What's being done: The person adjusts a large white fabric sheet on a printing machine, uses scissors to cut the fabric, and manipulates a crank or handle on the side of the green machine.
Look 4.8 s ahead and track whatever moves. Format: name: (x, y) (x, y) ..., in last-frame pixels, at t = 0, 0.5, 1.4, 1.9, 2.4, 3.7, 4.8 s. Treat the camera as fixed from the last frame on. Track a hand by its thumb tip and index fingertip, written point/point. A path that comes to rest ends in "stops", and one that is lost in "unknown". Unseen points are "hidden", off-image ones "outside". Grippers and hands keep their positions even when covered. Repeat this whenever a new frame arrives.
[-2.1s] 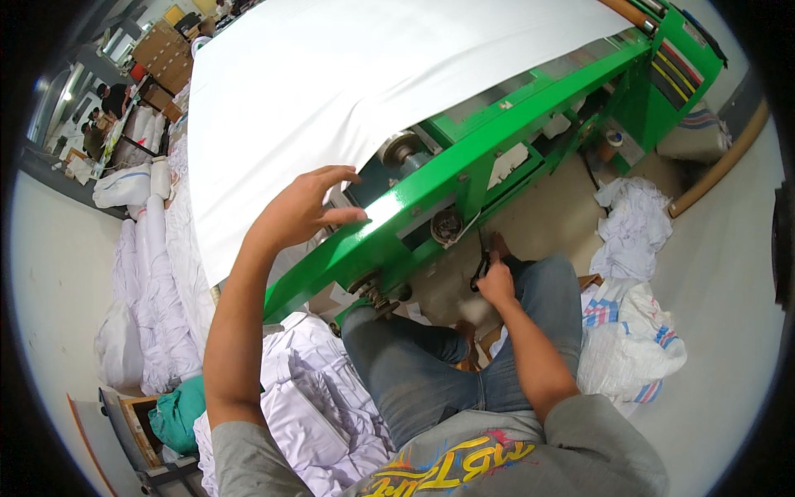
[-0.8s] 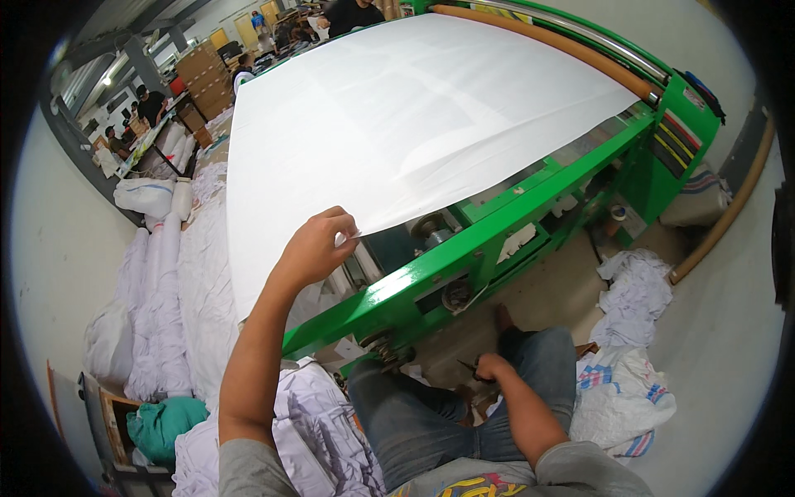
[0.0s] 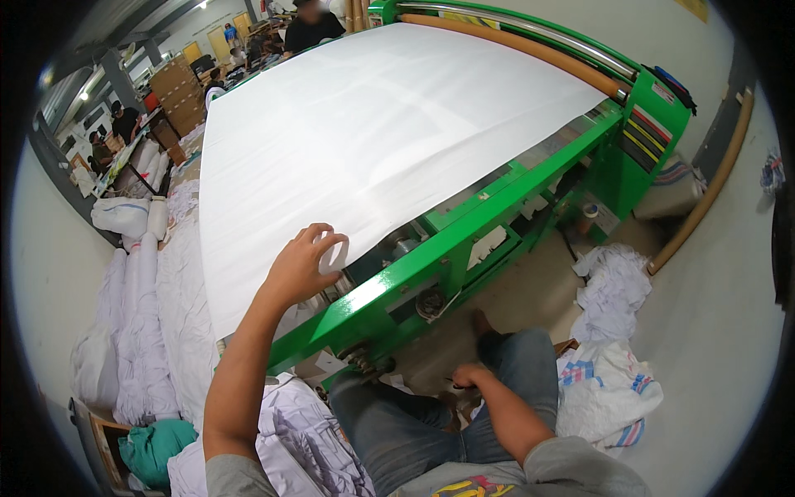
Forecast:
left hand: (334, 271)/(343, 243) (337, 257)/(347, 250) (337, 266)/(336, 265) (338, 265)/(339, 262) (335, 262)/(337, 260) (339, 264)/(338, 260) (321, 284)/(332, 229)

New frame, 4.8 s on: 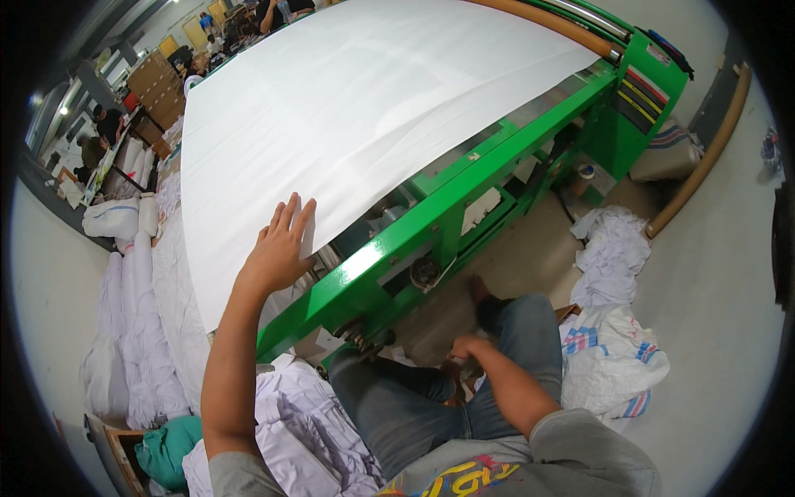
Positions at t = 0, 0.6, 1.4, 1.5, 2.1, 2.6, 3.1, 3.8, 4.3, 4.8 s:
left hand: (308, 263)/(315, 205) (309, 231)/(314, 221) (317, 229)/(318, 218) (317, 229)/(320, 217) (319, 230)/(323, 218) (320, 231)/(324, 219) (320, 233)/(328, 221) (321, 236)/(331, 223) stops

